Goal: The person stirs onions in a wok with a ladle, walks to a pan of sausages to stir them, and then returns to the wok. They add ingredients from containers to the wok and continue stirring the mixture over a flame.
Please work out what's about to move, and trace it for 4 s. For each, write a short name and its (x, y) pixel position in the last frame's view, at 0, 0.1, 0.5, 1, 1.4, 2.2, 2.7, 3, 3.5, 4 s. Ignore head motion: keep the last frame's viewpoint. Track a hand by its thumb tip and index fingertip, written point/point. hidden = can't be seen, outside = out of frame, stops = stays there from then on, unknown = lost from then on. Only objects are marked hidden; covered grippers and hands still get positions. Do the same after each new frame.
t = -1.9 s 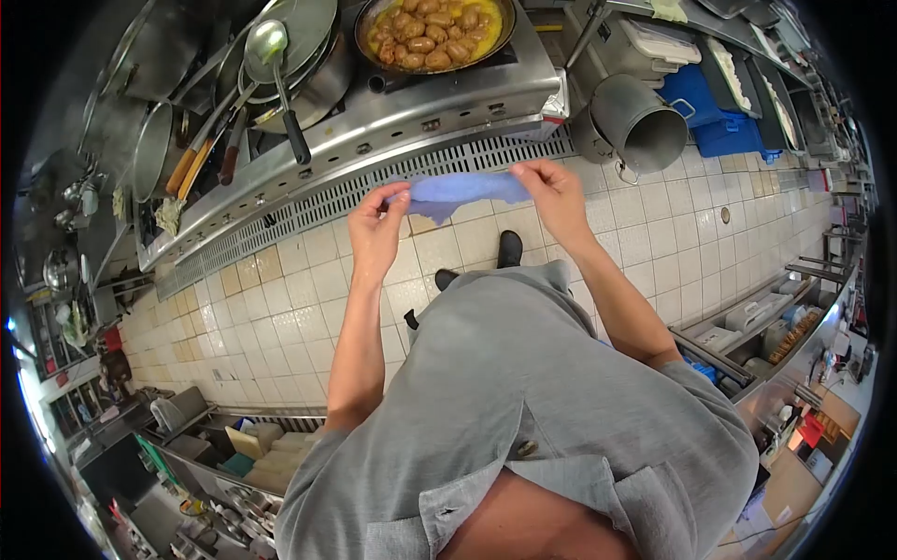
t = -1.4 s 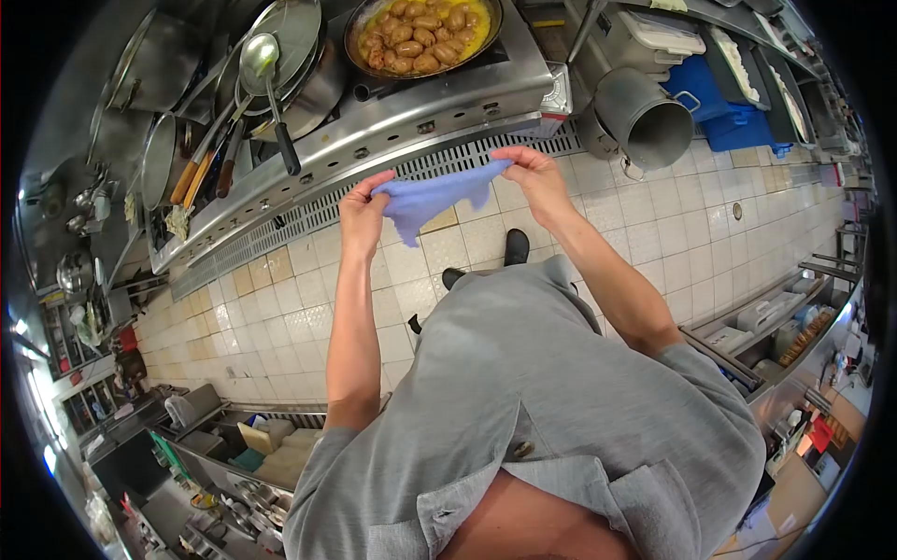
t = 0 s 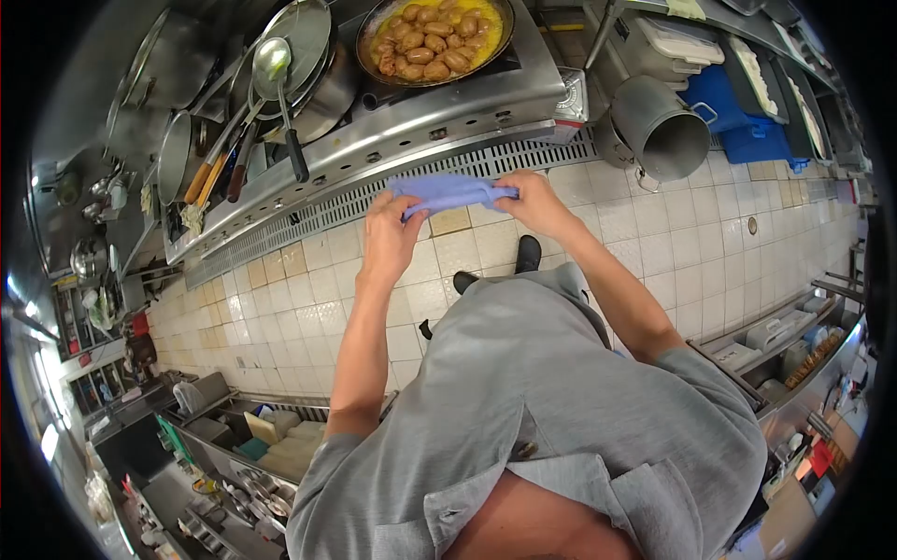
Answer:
blue-purple cloth: (448, 192) (450, 198) (407, 220) (342, 241) (342, 187) (407, 95) (424, 126) (403, 99) (410, 96) (408, 111)
steel ladle with black handle: (286, 112) (286, 112) (286, 112) (280, 111) (328, 66) (471, 78) (458, 71) (449, 65) (450, 58) (452, 57)
left hand: (421, 216)/(416, 200) (412, 205)/(406, 196) (338, 189)/(376, 181) (320, 237)/(336, 223) (334, 167)/(350, 158) (407, 60)/(443, 76) (419, 96)/(421, 102) (404, 64)/(438, 81) (406, 68)/(432, 75) (405, 77)/(434, 83)
right hand: (500, 202)/(495, 182) (501, 193)/(497, 177) (454, 161)/(445, 170) (288, 150)/(296, 160) (333, 137)/(338, 142) (510, 144)/(521, 117) (496, 122)/(504, 97) (490, 101)/(496, 81) (487, 88)/(491, 67) (488, 88)/(492, 73)

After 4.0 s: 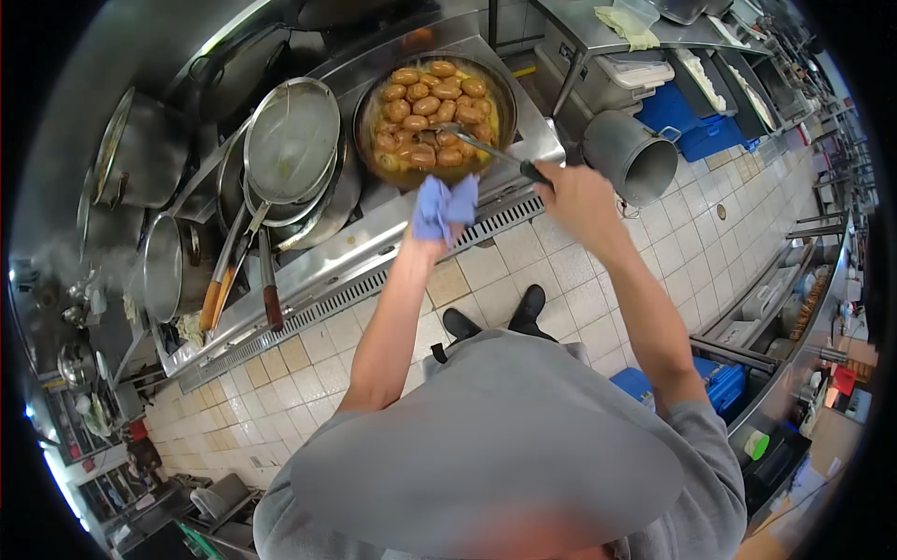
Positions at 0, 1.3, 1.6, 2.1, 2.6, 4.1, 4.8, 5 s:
blue-purple cloth: (443, 207) (422, 199) (423, 200) (427, 207) (423, 210) (433, 295) (407, 349) (398, 364)
steel ladle with black handle: (493, 151) (509, 70) (495, 69) (502, 79) (532, 121) (510, 127) (354, 180) (316, 211)
left hand: (436, 172)/(463, 174) (399, 180)/(414, 179) (398, 174)/(411, 183) (400, 182)/(417, 189) (399, 185)/(418, 189) (409, 271)/(421, 271) (385, 330)/(395, 326) (377, 345)/(387, 341)
right hand: (545, 187)/(543, 170) (553, 88)/(550, 83) (532, 52)/(539, 57) (559, 77)/(548, 73) (623, 150)/(611, 123) (545, 149)/(538, 146) (408, 222)/(405, 216) (352, 239)/(347, 246)

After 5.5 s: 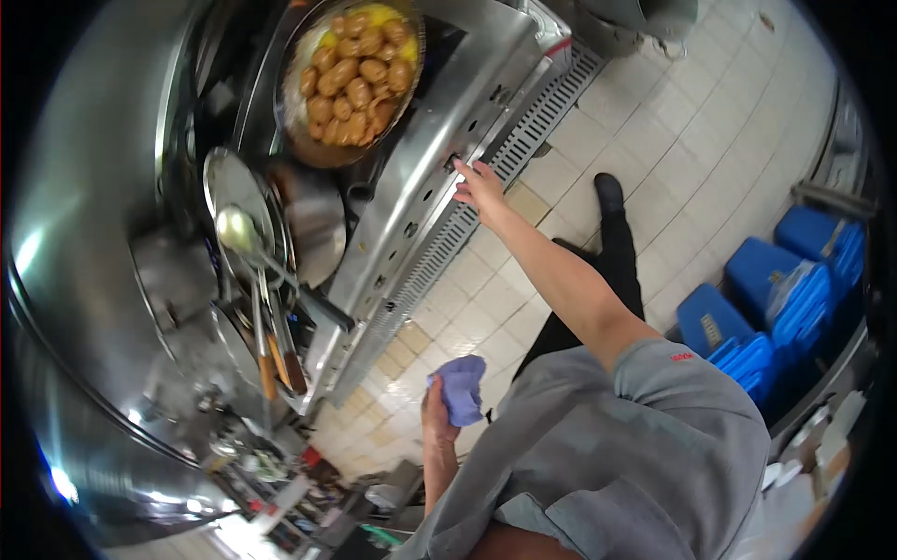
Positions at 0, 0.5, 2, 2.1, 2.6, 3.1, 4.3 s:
blue-purple cloth: (461, 389) (505, 353) (511, 343) stops
left hand: (437, 377)/(456, 370) (488, 332)/(497, 338) (496, 325)/(504, 331) stops

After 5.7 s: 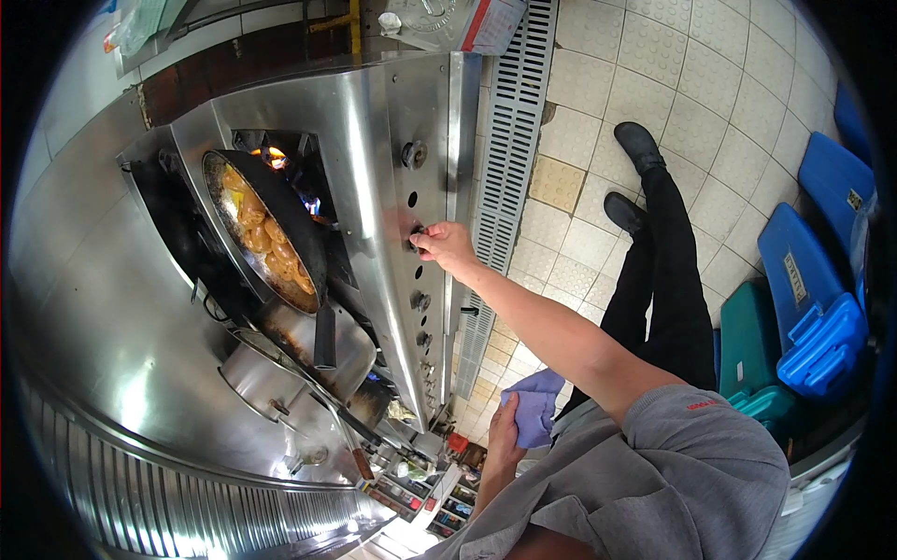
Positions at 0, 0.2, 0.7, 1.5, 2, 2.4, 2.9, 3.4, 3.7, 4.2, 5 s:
blue-purple cloth: (534, 407) (533, 407) (535, 406) (549, 366) (661, 320) hidden hidden hidden hidden hidden hidden
left hand: (514, 395)/(527, 390) (513, 395)/(526, 390) (512, 393)/(526, 389) (486, 407)/(506, 390) (668, 436)/(699, 391) unknown
right hand: (412, 236)/(418, 240) (412, 237)/(418, 239) (411, 237)/(418, 239) (728, 248)/(731, 259) (751, 396)/(751, 397) (816, 364)/(814, 359) unknown

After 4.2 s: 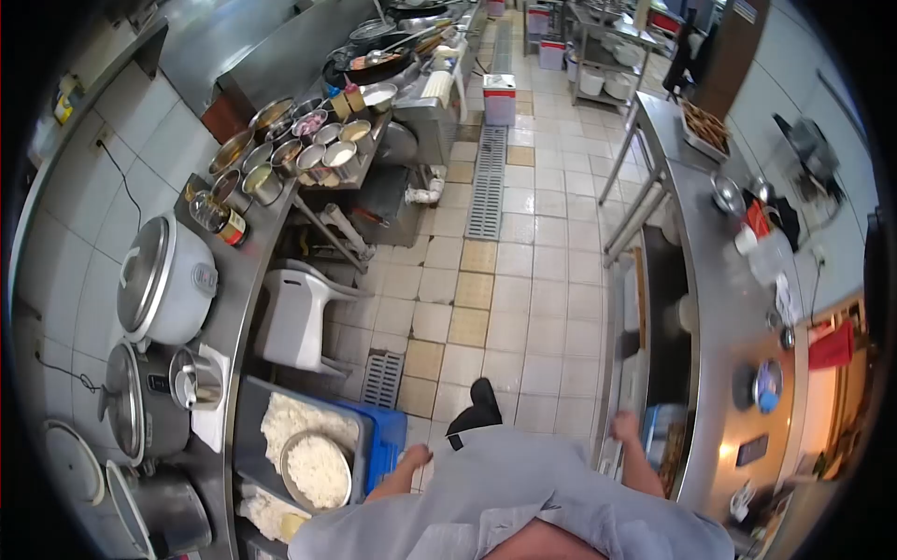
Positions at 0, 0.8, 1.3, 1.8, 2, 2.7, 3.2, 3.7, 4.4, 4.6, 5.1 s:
long wok ladle with wooden handle: (406, 42) (406, 42) (405, 41) (394, 46) (392, 54) (402, 40) (401, 50) (409, 51) (393, 56) (412, 48) (403, 51)
left hand: (435, 455)/(427, 456) (468, 274)/(465, 280) (459, 153)/(457, 158) (547, 130)/(546, 135) (545, 107)/(544, 111) (519, 99)/(519, 103) (542, 113)/(542, 116) (532, 113)/(533, 116) (470, 74)/(462, 75) (471, 82)/(463, 83) (476, 74)/(465, 78)
right hand: (611, 421)/(610, 419) (529, 61)/(532, 63) (442, 23)/(437, 18) (426, 26)/(422, 27) (422, 29)/(418, 32) (432, 20)/(426, 23) (430, 24)/(424, 28) (438, 22)/(433, 27) (423, 30)/(415, 33) (442, 17)/(430, 18) (433, 25)/(422, 27)

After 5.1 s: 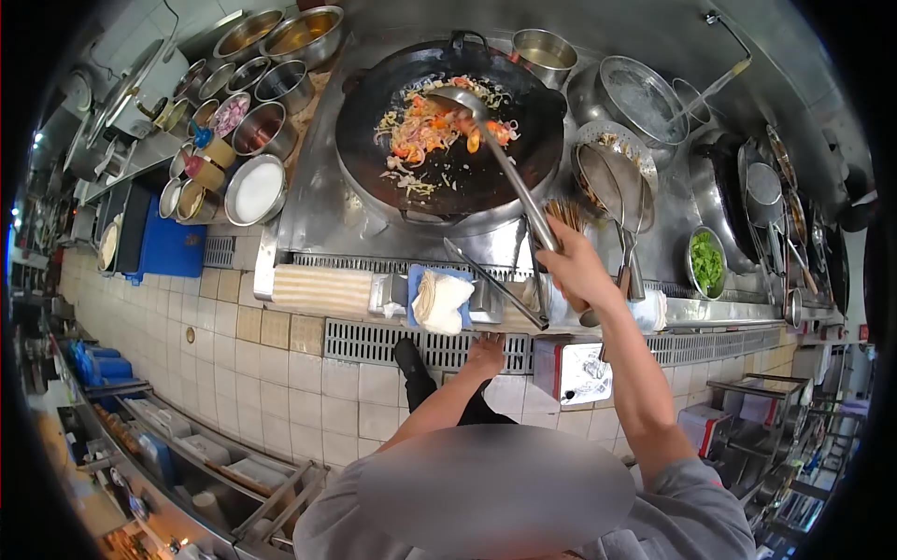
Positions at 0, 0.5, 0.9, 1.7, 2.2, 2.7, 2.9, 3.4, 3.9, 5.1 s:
long wok ladle with wooden handle: (512, 178) (422, 176) (242, 169) (335, 166) (493, 213) (641, 197) (693, 159) (688, 130) (636, 191) (675, 131)
left hand: (504, 356)/(500, 331) (497, 357)/(496, 334) (370, 392)/(358, 380) (344, 415)/(348, 415) (357, 398)/(358, 395) (395, 420)/(392, 417) (399, 430)/(396, 429) (404, 435)/(402, 434) (396, 419)/(392, 413) (396, 440)/(395, 438)
right hand: (545, 255)/(544, 217) (461, 294)/(467, 249) (262, 210)/(267, 199) (360, 259)/(356, 227) (483, 313)/(497, 279) (646, 295)/(648, 260) (682, 207)/(683, 191) (702, 165)/(694, 160) (694, 264)/(664, 243) (698, 170)/(687, 158)

